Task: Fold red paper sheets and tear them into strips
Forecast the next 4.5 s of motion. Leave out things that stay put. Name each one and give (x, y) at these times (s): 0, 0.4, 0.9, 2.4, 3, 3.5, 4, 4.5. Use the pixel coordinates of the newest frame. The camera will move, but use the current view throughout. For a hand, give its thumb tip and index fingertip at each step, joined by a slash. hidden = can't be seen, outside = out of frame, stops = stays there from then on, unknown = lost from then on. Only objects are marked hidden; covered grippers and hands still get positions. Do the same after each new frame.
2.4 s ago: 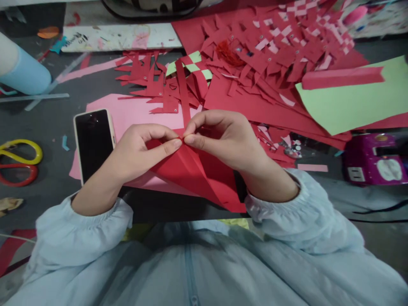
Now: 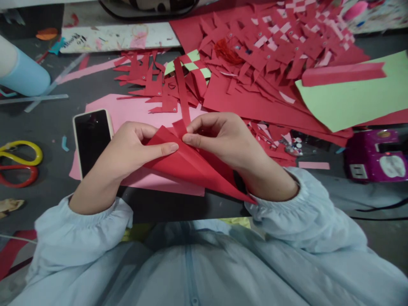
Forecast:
red paper sheet: (194, 166) (194, 162) (194, 161) (187, 154) (185, 152) (180, 133) (174, 136) (173, 137)
torn red paper strip: hidden hidden hidden (183, 107) (177, 106) (190, 76) (166, 104) (161, 106)
left hand: (180, 146)/(150, 158) (178, 142)/(154, 154) (175, 144)/(162, 149) (165, 140)/(158, 140) (161, 130)/(156, 128) (151, 116)/(145, 158) (180, 150)/(170, 170) (175, 148)/(173, 166)
right hand: (176, 143)/(186, 141) (181, 147)/(191, 145) (182, 140)/(192, 140) (187, 139)/(200, 143) (187, 146)/(203, 145) (197, 122)/(197, 126) (173, 149)/(182, 145) (174, 147)/(181, 145)

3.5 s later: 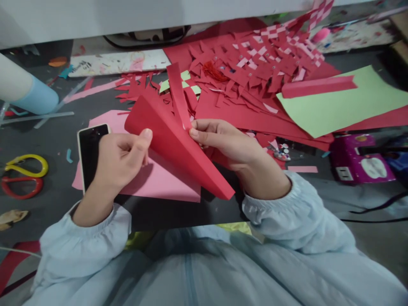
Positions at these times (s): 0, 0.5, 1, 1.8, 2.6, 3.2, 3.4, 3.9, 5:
red paper sheet: (173, 144) (169, 146) (168, 148) (171, 152) (167, 145) (166, 143) (165, 142) (165, 144) (161, 138)
torn red paper strip: (179, 98) (160, 121) (157, 121) (175, 107) (153, 108) (158, 111) (158, 126) (161, 123) (168, 131)
left hand: (148, 131)/(143, 167) (175, 159)/(167, 178) (170, 158)/(169, 174) (165, 150)/(170, 168) (173, 155)/(175, 169) (168, 150)/(174, 164) (177, 159)/(177, 172) (173, 155)/(174, 168) (174, 156)/(176, 168)
right hand: (186, 135)/(190, 138) (168, 159)/(177, 155) (169, 157)/(176, 154) (175, 145)/(180, 147) (172, 156)/(177, 152) (177, 157)/(181, 157) (174, 158)/(181, 157) (173, 151)/(182, 153) (173, 155)/(184, 153)

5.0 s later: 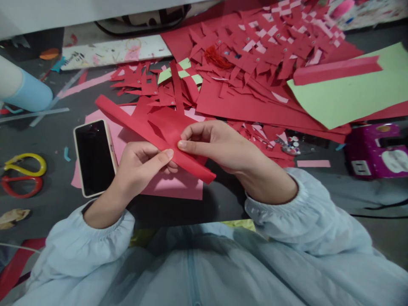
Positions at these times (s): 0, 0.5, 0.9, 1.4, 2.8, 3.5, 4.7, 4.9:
red paper sheet: (158, 134) (157, 133) (154, 131) (151, 129) (146, 125) (142, 123) (133, 120) (136, 125)
left hand: (172, 153)/(176, 166) (172, 150)/(174, 163) (177, 154)/(178, 167) (171, 148)/(173, 160) (182, 158)/(181, 168) (176, 151)/(179, 161) (179, 154)/(178, 157) (179, 153)/(178, 159)
right hand: (171, 153)/(183, 150) (176, 158)/(185, 151) (171, 154)/(183, 151) (176, 159)/(186, 157) (173, 157)/(183, 155) (172, 147)/(182, 148) (175, 149)/(185, 147) (183, 133)/(192, 135)

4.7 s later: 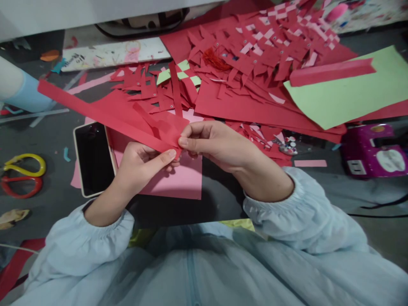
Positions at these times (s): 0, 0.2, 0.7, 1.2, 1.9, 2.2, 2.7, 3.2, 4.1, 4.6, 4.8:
red paper sheet: (133, 121) (135, 125) (141, 135) (147, 138) (154, 129) (160, 150) (189, 174) (189, 176) (176, 164) (179, 164) (179, 165)
torn red paper strip: (159, 125) (163, 121) (166, 118) (163, 115) stops
left hand: (178, 154)/(177, 157) (178, 153)/(177, 159) (189, 169)/(185, 174) (193, 175)/(188, 182) (140, 121)/(138, 138) (116, 111)/(121, 109) (164, 142)/(162, 146) (166, 146)/(165, 147) (144, 121)/(142, 122) (158, 130)/(156, 165) (168, 144)/(164, 169)
right hand: (174, 148)/(184, 147) (181, 133)/(190, 135) (204, 127)/(196, 126) (182, 132)/(180, 134) (173, 149)/(186, 144) (175, 164)/(187, 157) (164, 162)/(174, 156) (166, 158)/(177, 150) (170, 173)/(175, 160) (165, 159)/(173, 151) (163, 166)/(169, 152)

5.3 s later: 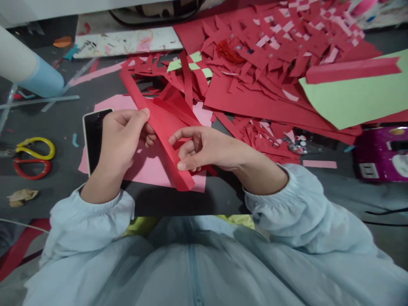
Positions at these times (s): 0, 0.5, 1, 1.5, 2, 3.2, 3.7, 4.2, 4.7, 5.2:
red paper sheet: (168, 136) (170, 123) (176, 126) (188, 141) (189, 139) (193, 155) (202, 183) (202, 181) (201, 180) (200, 178)
left hand: (150, 109)/(150, 132) (182, 143)/(174, 164) (175, 146)/(176, 163) (160, 133)/(160, 148) (168, 146)/(160, 163) (148, 127)/(150, 142) (172, 130)/(164, 155) (167, 128)/(170, 130) (174, 136)/(172, 139) (179, 136)/(170, 141)
right hand: (177, 172)/(171, 149) (171, 162)/(177, 137) (173, 169)/(199, 168) (184, 192)/(203, 185) (182, 189)/(203, 182) (183, 218)/(207, 208) (163, 150)/(173, 149) (173, 152)/(182, 140) (176, 140)/(180, 135) (175, 137)/(181, 136)

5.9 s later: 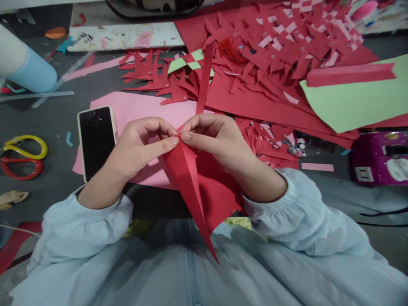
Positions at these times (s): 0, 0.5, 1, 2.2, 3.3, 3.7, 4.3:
red paper sheet: (202, 183) (202, 185) (202, 184) (203, 177) (202, 175) (198, 173) (201, 169)
left hand: (183, 141)/(174, 143) (180, 147)/(179, 144) (185, 140)/(173, 142) (174, 127)/(168, 128) (167, 121)/(163, 123) (171, 124)/(162, 123) (171, 134)/(161, 130)
right hand: (178, 136)/(181, 137) (176, 139)/(182, 140) (176, 142)/(182, 140) (176, 138)/(182, 135) (181, 128)/(189, 132) (180, 138)/(185, 135) (180, 129)/(188, 131)

